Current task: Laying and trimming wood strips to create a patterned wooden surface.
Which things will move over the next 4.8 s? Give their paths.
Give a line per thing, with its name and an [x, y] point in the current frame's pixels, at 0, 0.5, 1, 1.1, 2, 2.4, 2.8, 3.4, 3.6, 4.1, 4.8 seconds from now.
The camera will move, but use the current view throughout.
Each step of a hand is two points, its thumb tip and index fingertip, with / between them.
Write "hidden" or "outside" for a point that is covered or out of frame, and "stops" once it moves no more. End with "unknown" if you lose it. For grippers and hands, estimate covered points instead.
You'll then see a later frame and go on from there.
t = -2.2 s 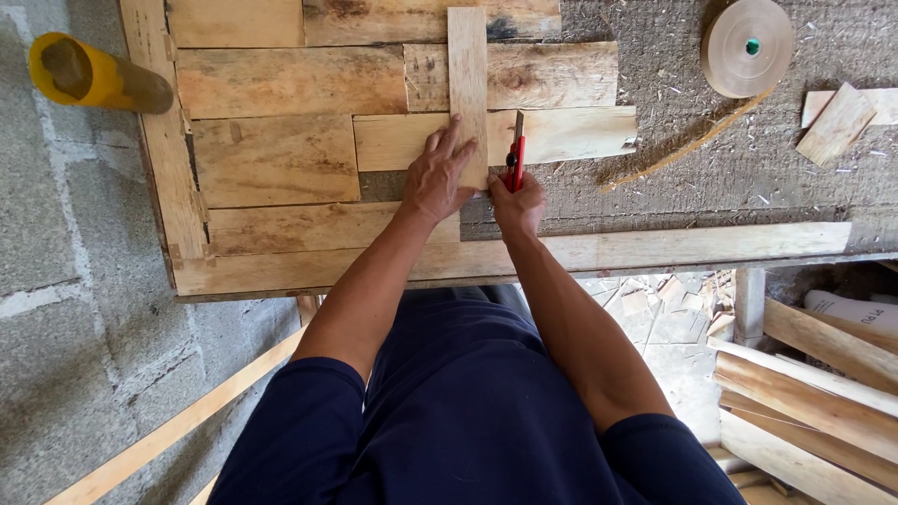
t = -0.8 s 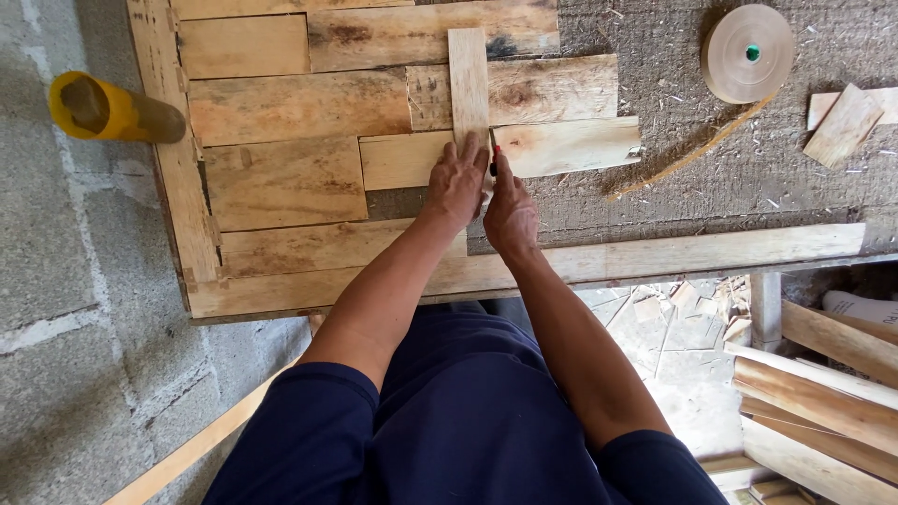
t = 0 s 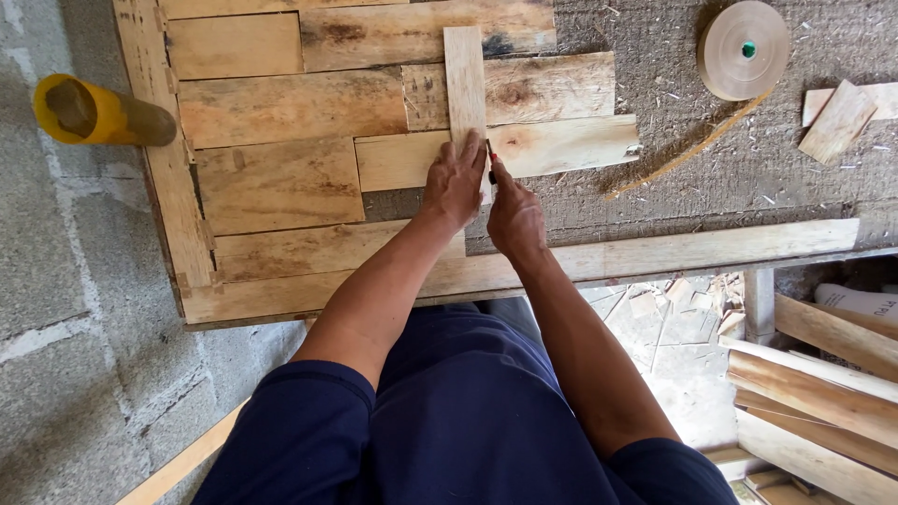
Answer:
red utility knife: [492, 167] [494, 188] [497, 203] [497, 209] [498, 158] [493, 156] [496, 167] [504, 218] [506, 190] [495, 157] [496, 171]
right hand: [504, 190]/[499, 160] [505, 210]/[500, 180] [505, 229]/[501, 195] [509, 234]/[504, 203] [506, 181]/[507, 149] [503, 180]/[500, 148] [508, 186]/[500, 162] [515, 232]/[507, 209] [515, 220]/[513, 192] [504, 181]/[501, 149] [508, 193]/[501, 165]

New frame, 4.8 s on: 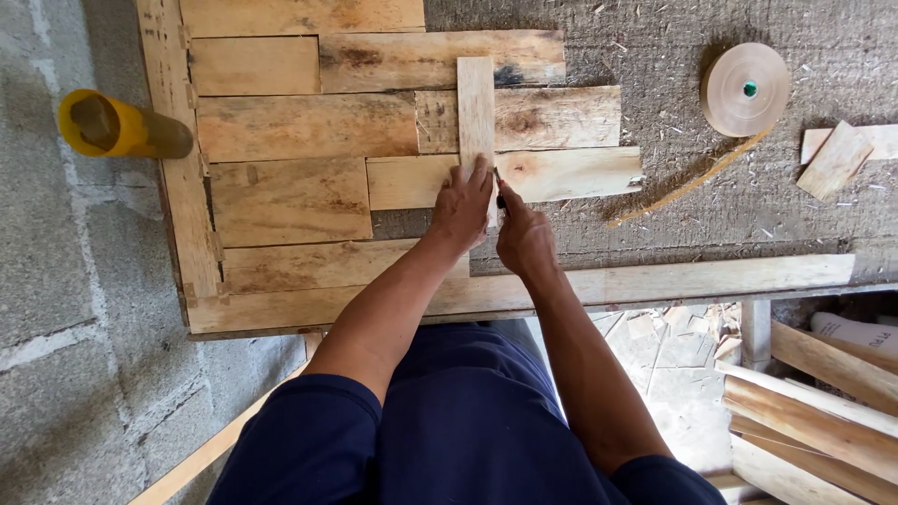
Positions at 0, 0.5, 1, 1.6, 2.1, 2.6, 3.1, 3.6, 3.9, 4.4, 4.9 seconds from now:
red utility knife: [501, 192] [510, 224] [504, 179] [498, 178] [499, 178] [498, 178] [500, 230] [512, 207] [505, 203] [493, 190] [729, 223]
narrow pale wood strip: [477, 140] [475, 143] [477, 140] [476, 143] [477, 141] [478, 138] [476, 139] [477, 144] [479, 147] [497, 139] [724, 178]
left hand: [474, 225]/[486, 166] [473, 224]/[485, 170] [479, 219]/[485, 166] [477, 228]/[484, 170] [476, 225]/[482, 167] [473, 218]/[487, 162] [479, 216]/[486, 163] [480, 211]/[487, 164] [471, 209]/[478, 157] [460, 201]/[468, 145] [467, 200]/[476, 168]
right hand: [512, 214]/[506, 186] [520, 246]/[512, 224] [511, 204]/[512, 169] [511, 198]/[505, 172] [509, 203]/[504, 174] [501, 202]/[498, 176] [514, 256]/[506, 228] [496, 222]/[510, 222] [480, 222]/[497, 220] [476, 213]/[490, 212] [688, 223]/[716, 232]

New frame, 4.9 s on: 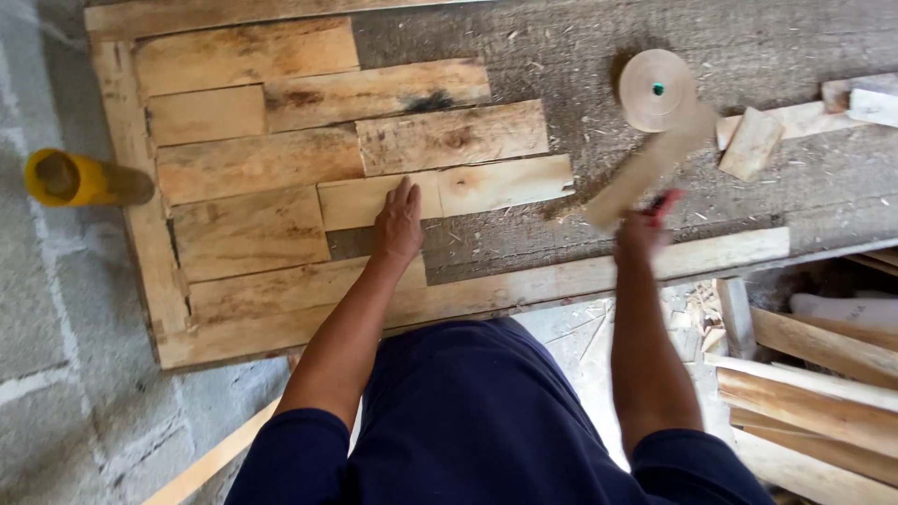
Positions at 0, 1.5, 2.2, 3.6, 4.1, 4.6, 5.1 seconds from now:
red utility knife: [661, 208] [580, 119] [700, 182] [448, 201] [424, 224] stops
narrow pale wood strip: [651, 167] [697, 179] stops
pale knotted wood slat with notched end: [505, 184] [501, 167] [595, 154] [679, 147] stops
left hand: [408, 213]/[413, 183] [407, 212]/[423, 174] [409, 212]/[424, 174] [303, 215]/[276, 187] [302, 217]/[277, 189] [308, 218]/[290, 187] [306, 218]/[289, 189]
right hand: [624, 212]/[652, 218] [553, 145]/[574, 144] [652, 188]/[666, 189] [480, 212]/[494, 204] [429, 226]/[434, 190] [403, 225]/[395, 181] [417, 183]/[425, 175]

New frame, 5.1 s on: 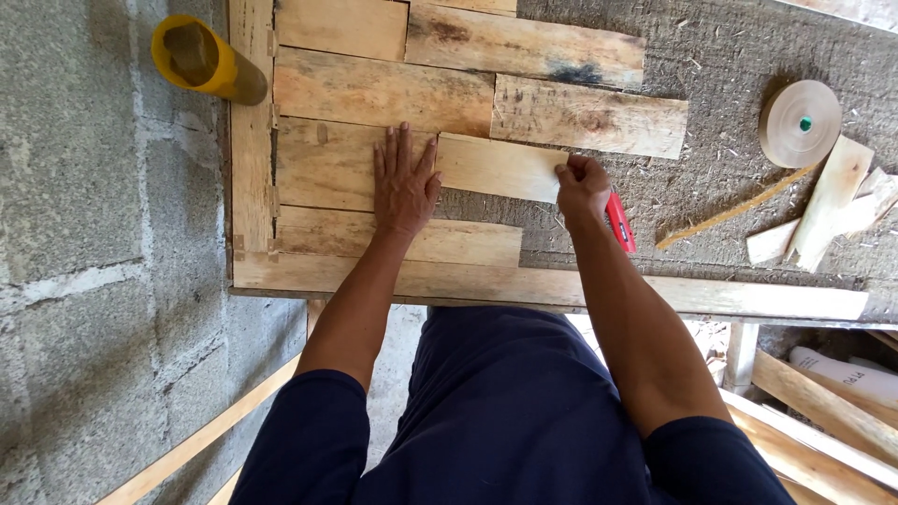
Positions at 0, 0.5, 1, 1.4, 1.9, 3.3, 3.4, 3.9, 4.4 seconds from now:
pale rectangular wood slat: [502, 168] [504, 166] [525, 179] [509, 167] [501, 167] stops
right hand: [558, 165]/[567, 158] [570, 163]/[574, 160] [590, 185]/[591, 183] [566, 183]/[569, 180] [559, 182]/[562, 179] [550, 183]/[558, 175] stops

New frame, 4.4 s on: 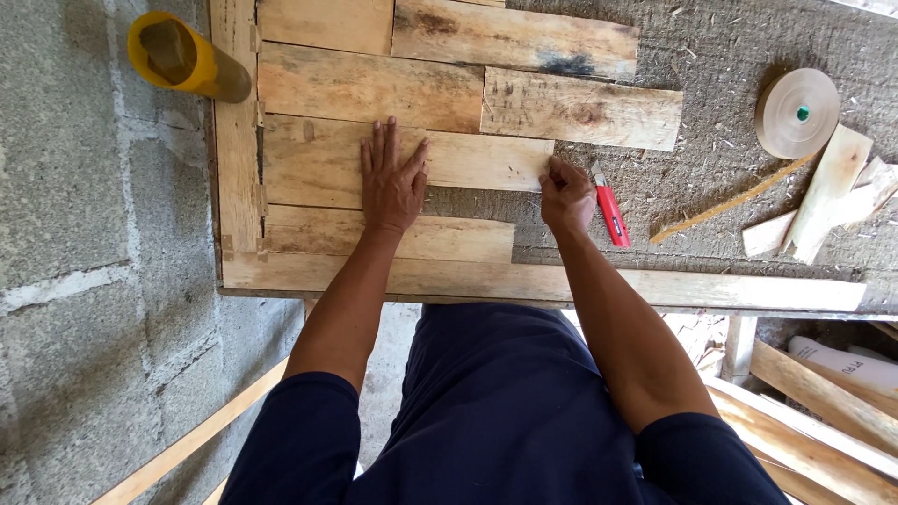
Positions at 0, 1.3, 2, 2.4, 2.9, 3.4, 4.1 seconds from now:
red utility knife: [610, 212] [610, 212] [610, 212] [610, 212] [610, 212] [612, 182] [757, 240]
pale rectangular wood slat: [488, 161] [486, 161] [495, 141] stops
left hand: [425, 163]/[427, 138] [421, 162]/[420, 129] [413, 160]/[396, 122] [401, 150]/[378, 112] [421, 169]/[386, 127] [491, 211]/[447, 161] [696, 200]/[709, 187]
right hand: [543, 180]/[549, 164] [548, 180]/[552, 166] [567, 188]/[571, 174] [590, 238]/[591, 225] [619, 244]/[625, 233] [601, 197]/[616, 184] [731, 249]/[731, 243]

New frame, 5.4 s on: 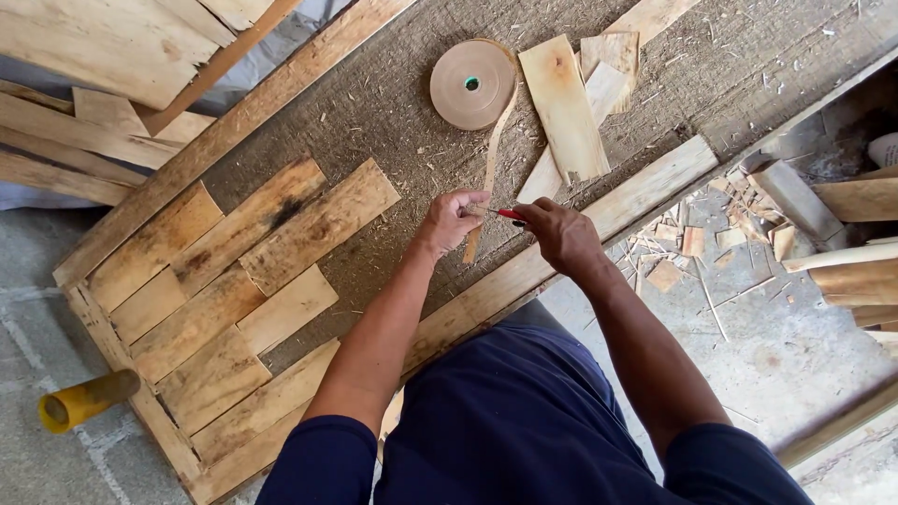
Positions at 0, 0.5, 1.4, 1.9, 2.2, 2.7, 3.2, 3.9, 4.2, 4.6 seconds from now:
red utility knife: [512, 216] [502, 217] [471, 285] [408, 354] [366, 373] [348, 369] [345, 373] [357, 367] [405, 351] [468, 347]
tall yellow plastic container: [84, 401] [84, 401] [84, 401] [84, 401] [84, 401] [39, 417] [61, 397] [55, 386] [235, 310] [398, 238]
short piece of brown paper tape: [474, 236] [476, 242] [450, 298] [412, 366] [370, 384] [355, 380] [352, 383] [360, 374] [402, 361] [454, 356]
left hand: [480, 218]/[487, 196] [482, 222]/[491, 201] [439, 298]/[437, 290] [395, 348]/[391, 346] [319, 371]/[318, 372] [63, 408]/outside [68, 389]/outside [73, 393]/outside [246, 328]/[132, 315] [410, 269]/[333, 218]
right hand: [529, 221]/[515, 210] [520, 219]/[507, 216] [458, 304]/[460, 293] [403, 366]/[406, 364] [372, 384]/[377, 382] [355, 380]/[359, 378] [354, 380]/[356, 384] [362, 375]/[366, 373] [405, 361]/[407, 363] [459, 355]/[458, 359]

